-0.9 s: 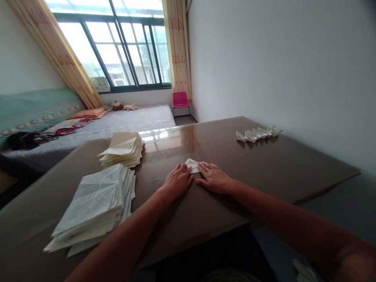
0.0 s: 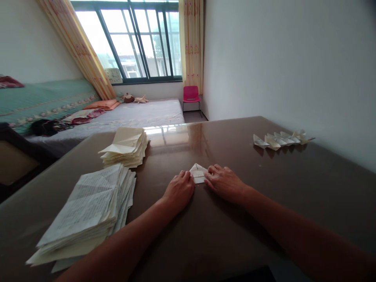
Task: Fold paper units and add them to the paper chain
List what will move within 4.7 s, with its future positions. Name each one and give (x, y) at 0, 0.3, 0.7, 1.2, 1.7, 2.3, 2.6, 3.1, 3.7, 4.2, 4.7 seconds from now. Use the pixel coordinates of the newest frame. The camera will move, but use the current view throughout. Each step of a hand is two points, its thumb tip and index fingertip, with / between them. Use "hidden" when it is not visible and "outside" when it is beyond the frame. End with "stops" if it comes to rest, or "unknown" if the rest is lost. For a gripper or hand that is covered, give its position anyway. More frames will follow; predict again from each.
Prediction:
folded white paper sheet: (199, 174) (202, 174) (203, 174) (203, 175) (199, 181) (201, 179) (205, 182) (205, 181) (200, 173) (198, 174) (203, 180)
left hand: (195, 186)/(194, 180) (199, 184)/(200, 177) (198, 184)/(201, 177) (195, 173)/(197, 166) (201, 171)/(197, 169) (201, 167)/(200, 166) (210, 171)/(210, 173) (209, 171)/(208, 173) (215, 195)/(212, 180) (207, 198)/(202, 180) (197, 184)/(201, 184)
right hand: (206, 182)/(206, 178) (215, 176)/(214, 177) (213, 172)/(214, 173) (211, 175)/(211, 174) (211, 174)/(212, 173) (213, 173)/(211, 174) (211, 172)/(211, 173) (212, 172)/(215, 176) (214, 174)/(217, 177) (204, 171)/(203, 170) (195, 174)/(195, 171)

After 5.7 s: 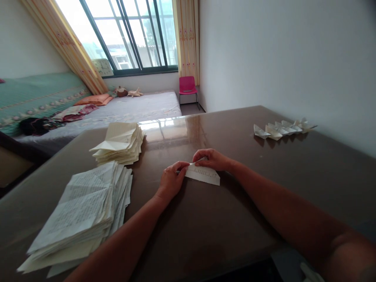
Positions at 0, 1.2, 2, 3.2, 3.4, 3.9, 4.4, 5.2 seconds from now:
folded white paper sheet: (203, 174) (197, 175) (202, 170) (196, 168) (193, 165) (196, 168) stops
left hand: (187, 167)/(190, 166) (188, 172)/(186, 168) (190, 177)/(188, 178) (195, 178)/(195, 167) (185, 175)/(190, 172) (182, 177)/(189, 175) (184, 175)/(185, 170) (181, 177)/(186, 171)
right hand: (197, 165)/(195, 163) (191, 169)/(192, 167) (207, 155)/(201, 152) (198, 170)/(188, 153) (197, 178)/(188, 153) (212, 169)/(205, 169) (210, 170)/(204, 153) (210, 166)/(211, 167)

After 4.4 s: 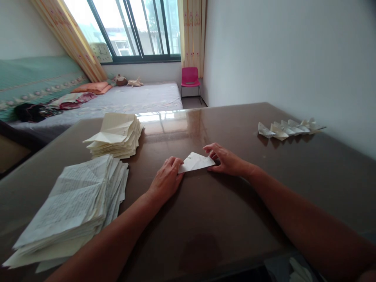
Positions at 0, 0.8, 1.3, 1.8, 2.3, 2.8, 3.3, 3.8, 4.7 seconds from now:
left hand: (182, 173)/(184, 167) (179, 175)/(185, 168) (186, 176)/(187, 177) (181, 167)/(183, 166) (181, 167)/(182, 165) (184, 167)/(185, 165) (191, 175)/(200, 168) (192, 176)/(204, 167) (188, 179)/(193, 170)
right hand: (210, 169)/(204, 151) (210, 165)/(211, 165) (210, 180)/(209, 169) (209, 163)/(208, 166) (207, 163)/(211, 164) (206, 163)/(212, 165) (207, 163)/(212, 165) (209, 162)/(214, 164) (206, 169)/(198, 170)

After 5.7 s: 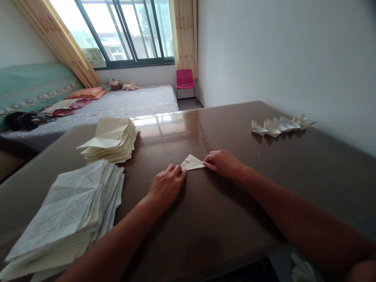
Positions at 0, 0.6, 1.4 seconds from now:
left hand: (181, 179)/(187, 171) (193, 166)/(198, 163) (198, 160)/(195, 160)

